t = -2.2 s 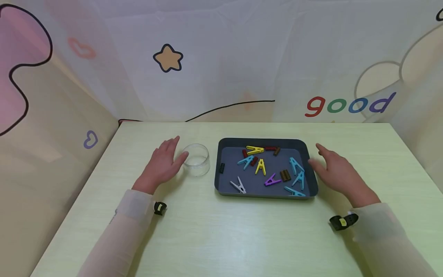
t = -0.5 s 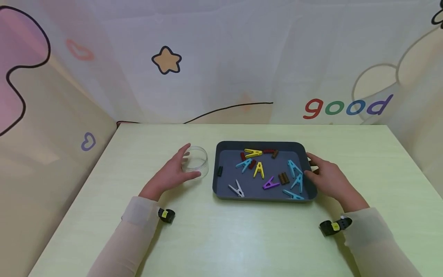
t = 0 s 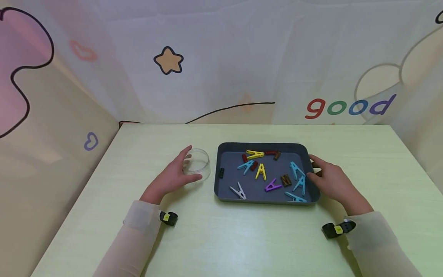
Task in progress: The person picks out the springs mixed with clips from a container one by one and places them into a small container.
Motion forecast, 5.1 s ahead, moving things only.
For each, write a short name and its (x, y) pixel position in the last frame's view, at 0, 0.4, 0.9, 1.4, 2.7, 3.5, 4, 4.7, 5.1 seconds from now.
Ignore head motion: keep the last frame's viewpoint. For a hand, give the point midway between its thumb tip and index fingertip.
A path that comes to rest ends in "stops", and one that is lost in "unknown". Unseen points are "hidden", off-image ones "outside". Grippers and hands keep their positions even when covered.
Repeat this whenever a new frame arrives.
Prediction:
right hand: (305, 162) (304, 162) (304, 162) (304, 161) (290, 167) (284, 171) (283, 174) stops

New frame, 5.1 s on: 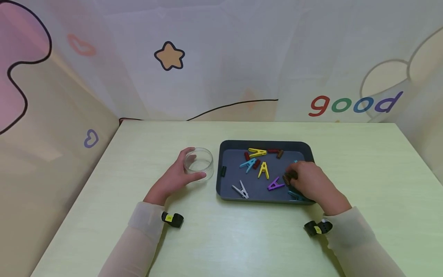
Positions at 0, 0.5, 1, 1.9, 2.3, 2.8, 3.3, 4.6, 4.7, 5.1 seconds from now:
brown coil spring: (291, 176) (292, 172) (289, 167) (275, 162) (269, 161) (262, 160) (256, 159) (241, 157) (240, 157) (237, 156)
right hand: (286, 174) (287, 171) (284, 167) (270, 163) (264, 163) (257, 161) (252, 160) (238, 157) (237, 156) (232, 155)

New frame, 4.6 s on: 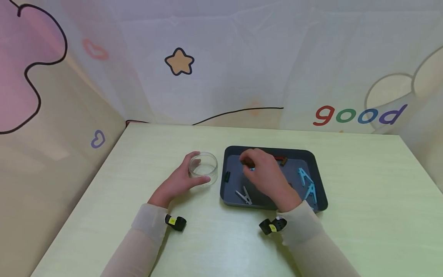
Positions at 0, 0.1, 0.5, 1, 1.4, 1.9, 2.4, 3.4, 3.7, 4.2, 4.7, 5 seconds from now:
brown coil spring: (246, 162) (246, 162) (242, 161) (237, 160) (233, 160) (226, 159) (221, 160) (215, 164) (214, 163) (214, 163) (211, 165) (194, 166)
right hand: (243, 162) (242, 161) (238, 159) (233, 159) (229, 159) (223, 158) (219, 159) (213, 162) stops

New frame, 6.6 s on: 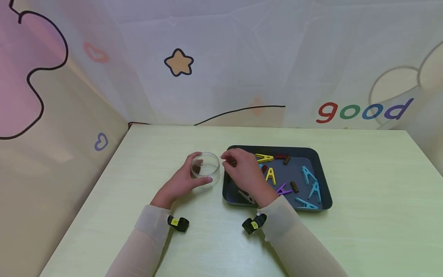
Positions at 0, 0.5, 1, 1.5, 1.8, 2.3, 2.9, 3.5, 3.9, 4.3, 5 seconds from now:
right hand: (224, 159) (227, 159) (229, 161) (230, 165) (230, 166) (229, 169) (229, 174) (230, 177) (234, 176) (233, 175) (232, 172)

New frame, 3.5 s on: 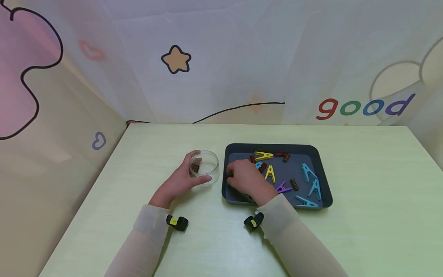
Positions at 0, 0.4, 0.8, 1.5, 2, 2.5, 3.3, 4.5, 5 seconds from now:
dark green coil spring: (230, 173) (232, 173) (233, 173) (233, 171) (234, 167) (233, 164) (232, 161) (223, 163) (217, 166)
right hand: (230, 175) (233, 175) (233, 173) (231, 171) (231, 167) (230, 164) (228, 160) (219, 161) (214, 166)

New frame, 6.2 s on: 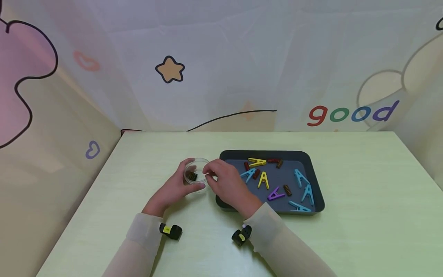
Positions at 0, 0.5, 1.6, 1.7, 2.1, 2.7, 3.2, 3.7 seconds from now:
right hand: (208, 172) (208, 172) (215, 166) (216, 165) (220, 162) (225, 161) (229, 160) (234, 159)

